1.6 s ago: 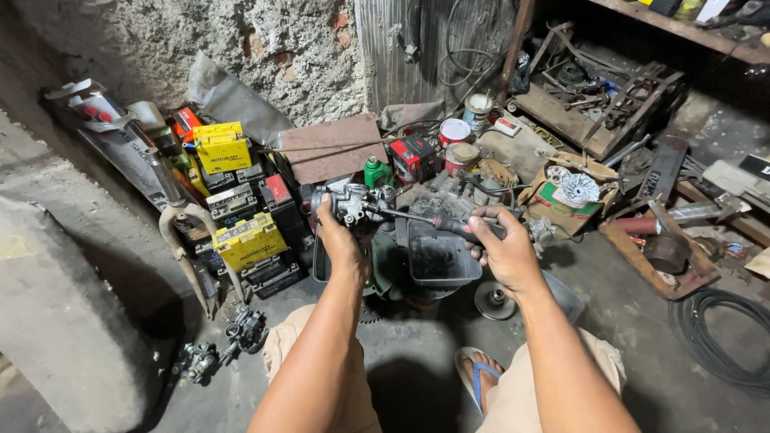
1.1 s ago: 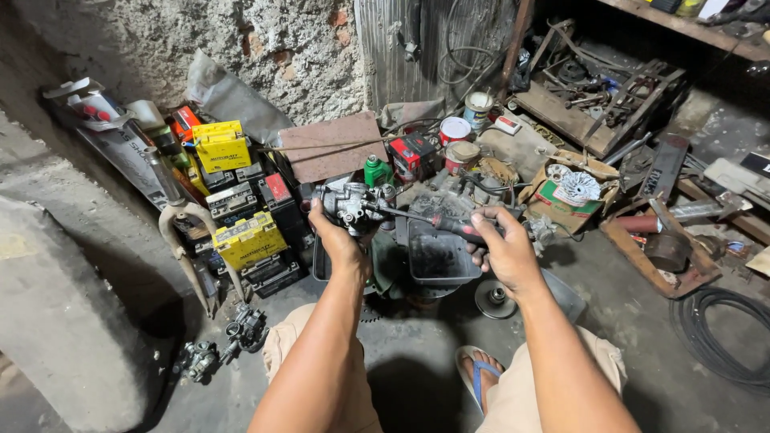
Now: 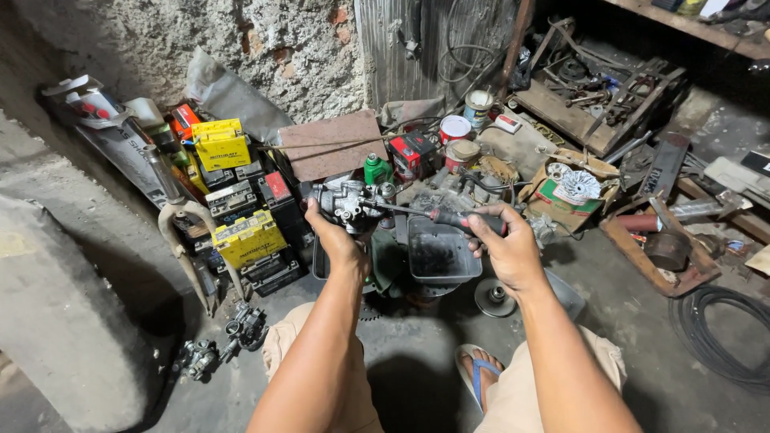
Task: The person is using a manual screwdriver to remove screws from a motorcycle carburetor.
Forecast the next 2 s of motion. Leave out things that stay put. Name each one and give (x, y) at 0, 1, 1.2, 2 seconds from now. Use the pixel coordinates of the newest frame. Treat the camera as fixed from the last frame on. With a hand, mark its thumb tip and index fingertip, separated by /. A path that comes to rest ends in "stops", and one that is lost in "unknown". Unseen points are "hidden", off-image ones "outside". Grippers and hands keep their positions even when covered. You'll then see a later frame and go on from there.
left hand: (306, 183)/(331, 188) (317, 181)/(330, 196) (315, 183)/(326, 199) (313, 202)/(337, 190)

